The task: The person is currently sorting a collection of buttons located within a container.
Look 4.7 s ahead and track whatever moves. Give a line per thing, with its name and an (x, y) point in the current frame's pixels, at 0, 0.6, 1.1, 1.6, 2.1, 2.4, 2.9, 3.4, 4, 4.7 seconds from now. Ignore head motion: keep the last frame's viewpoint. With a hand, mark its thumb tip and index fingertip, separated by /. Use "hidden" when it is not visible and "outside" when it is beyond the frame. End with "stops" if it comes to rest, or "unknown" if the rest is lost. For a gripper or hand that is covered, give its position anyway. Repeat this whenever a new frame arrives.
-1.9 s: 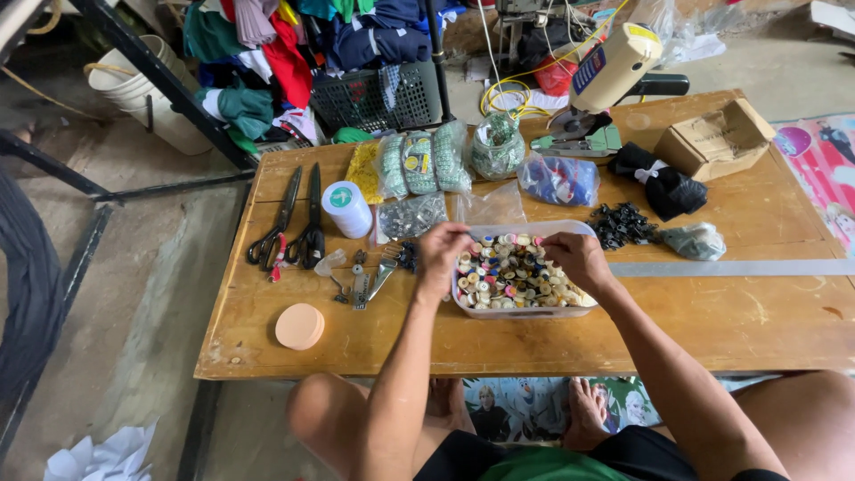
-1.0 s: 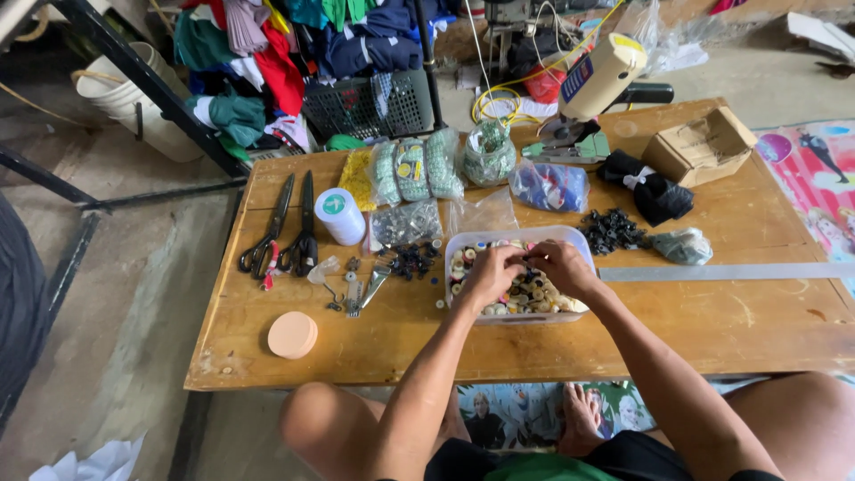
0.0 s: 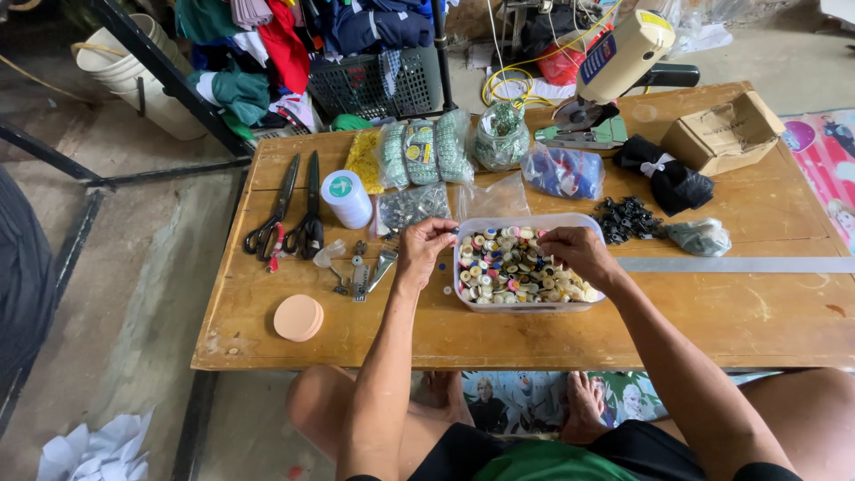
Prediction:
small black button: hidden hidden hidden hidden (508, 251) (512, 249) (513, 248) (508, 244) (511, 246) (629, 205)
left hand: (456, 235)/(457, 222) (426, 231)/(426, 224) (507, 263)/(513, 258) (498, 261)/(504, 254) (502, 258)/(507, 251) (510, 260)/(512, 250) (507, 247)/(513, 253) (506, 247)/(506, 259) (509, 251)/(511, 264) (506, 255)/(508, 255)
right hand: (545, 249)/(541, 245) (541, 250)/(537, 243) (534, 254)/(533, 252) (519, 256)/(514, 251) (513, 258)/(509, 246) (518, 258)/(514, 245) (516, 260)/(516, 246) (515, 254)/(510, 244) (516, 254)/(515, 246) (631, 203)/(632, 204)

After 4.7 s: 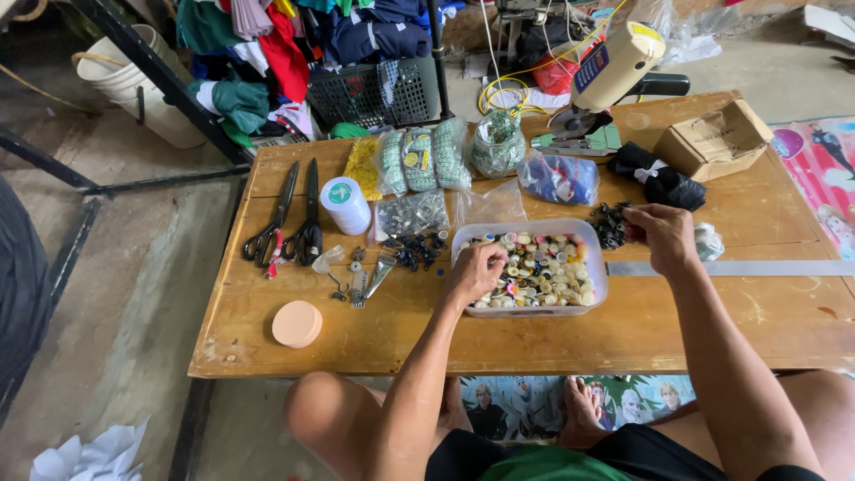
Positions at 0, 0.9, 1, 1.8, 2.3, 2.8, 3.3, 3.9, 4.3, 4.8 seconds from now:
right hand: (626, 211)/(627, 211) (587, 217)/(583, 209) (558, 249)/(549, 243) (551, 246)/(548, 246) (546, 273)/(547, 266) (527, 279)/(521, 273) (538, 266)/(534, 259) (528, 282)/(523, 277) (526, 264)/(520, 263) (528, 262)/(519, 249)

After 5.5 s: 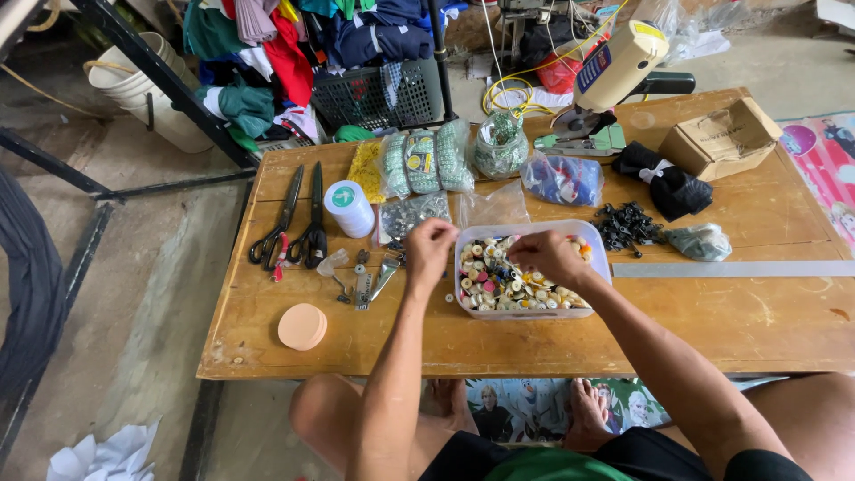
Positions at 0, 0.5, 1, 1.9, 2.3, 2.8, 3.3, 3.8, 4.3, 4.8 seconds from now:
small black button: hidden hidden (517, 263) (562, 235) (657, 215) hidden hidden hidden hidden hidden
left hand: (460, 234)/(459, 232) (470, 249)/(479, 244) (492, 259)/(494, 258) (497, 270)/(505, 263) (509, 268)/(508, 266) (501, 254)/(512, 249) (496, 252)/(501, 248) (502, 258)/(510, 252) (503, 258)/(511, 252) (520, 267)/(516, 260)
right hand: (513, 260)/(507, 255) (514, 279)/(505, 270) (517, 270)/(513, 264) (569, 240)/(564, 236) (656, 212)/(657, 211) (518, 267)/(514, 264) (518, 270)/(516, 265) (520, 256)/(517, 257) (523, 253)/(521, 255) (514, 255)/(512, 254)

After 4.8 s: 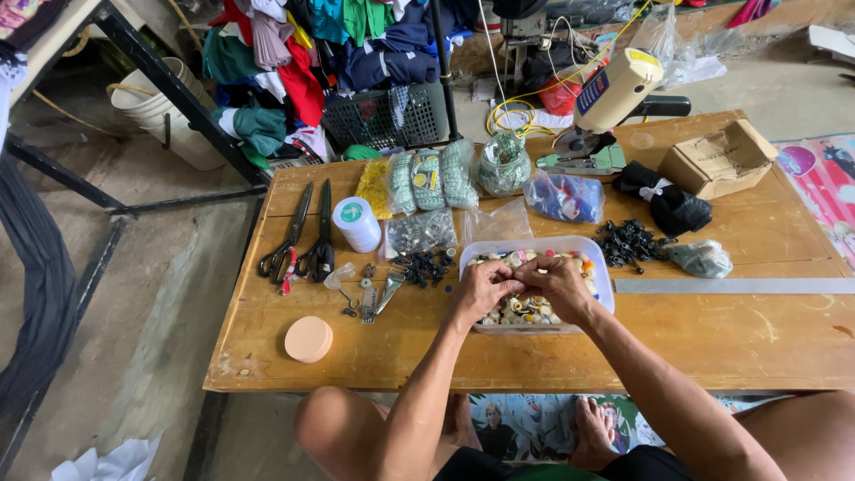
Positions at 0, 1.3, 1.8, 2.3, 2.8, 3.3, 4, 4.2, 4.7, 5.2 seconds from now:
small black button: (514, 275) (637, 233) hidden hidden hidden hidden hidden hidden hidden hidden
small dark round button: hidden hidden hidden hidden (503, 283) (515, 281) (490, 272) stops
left hand: (521, 286)/(517, 279) (479, 268)/(482, 263) (506, 291)/(507, 277) (509, 293)/(506, 282) (509, 288)/(510, 277) (522, 292)/(521, 279) (502, 277)/(503, 271) stops
right hand: (515, 274)/(514, 273) (640, 235)/(640, 230) (592, 247)/(590, 240) (534, 281)/(531, 277) (533, 283)/(529, 278) (519, 285)/(520, 292) (538, 284)/(534, 278) (545, 275)/(540, 270) (541, 288)/(541, 284) (549, 257)/(548, 268)

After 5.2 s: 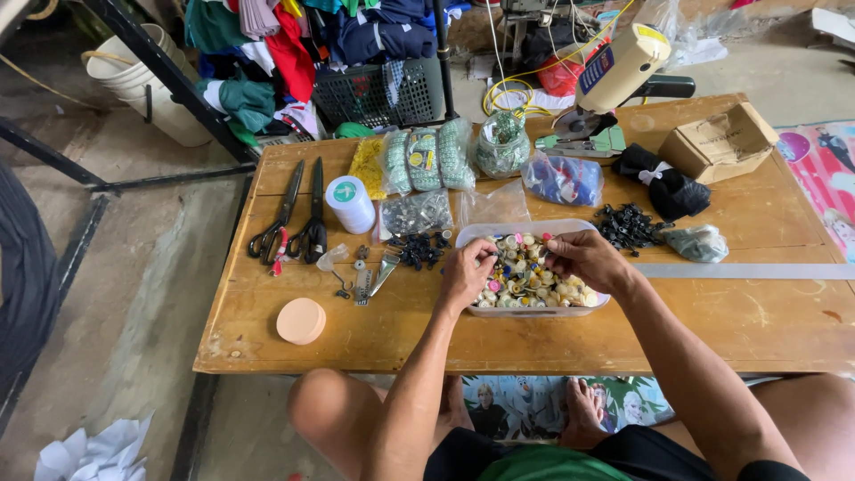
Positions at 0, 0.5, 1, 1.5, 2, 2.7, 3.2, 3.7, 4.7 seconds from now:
small dark round button: (490, 255) (493, 255) (517, 252) (452, 226) hidden hidden hidden hidden hidden
small black button: (548, 244) (539, 257) (527, 250) (574, 228) hidden hidden hidden hidden hidden
left hand: (495, 259)/(499, 253) (499, 259)/(504, 252) (527, 257)/(523, 251) (450, 230)/(449, 226) (465, 238)/(469, 234) (519, 269)/(527, 259) (495, 265)/(499, 242) (496, 260)/(516, 270) (511, 265)/(515, 265)
right hand: (548, 242)/(546, 253) (545, 261)/(540, 252) (527, 249)/(522, 252) (582, 226)/(576, 230) (638, 213)/(628, 209) (546, 244)/(540, 236) (522, 253)/(513, 240) (551, 277)/(542, 272) (528, 264)/(523, 256)

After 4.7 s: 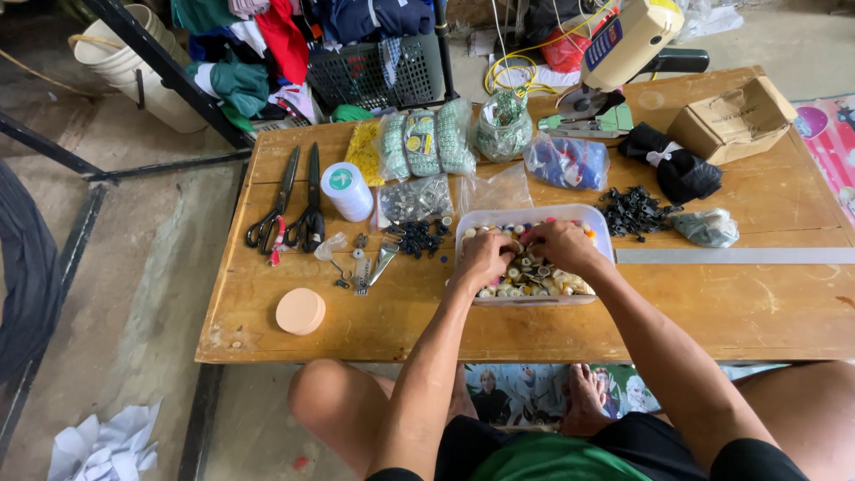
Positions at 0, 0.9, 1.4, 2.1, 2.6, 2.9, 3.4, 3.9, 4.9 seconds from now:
small black button: hidden (518, 236) (578, 211) hidden hidden hidden hidden hidden hidden
left hand: (512, 253)/(516, 253) (511, 239)/(515, 232) (498, 229)/(503, 228) (519, 253)/(522, 254) (503, 235)/(509, 227) (492, 234)/(505, 216) (497, 230)/(510, 226) (530, 245)/(536, 234) (412, 223)/(411, 221)
right hand: (530, 251)/(525, 243) (530, 244)/(523, 232) (584, 218)/(580, 211) (646, 204)/(642, 200) (534, 258)/(530, 253) (544, 248)/(544, 243) (548, 242)/(544, 237) (530, 241)/(528, 241) (547, 245)/(545, 241)

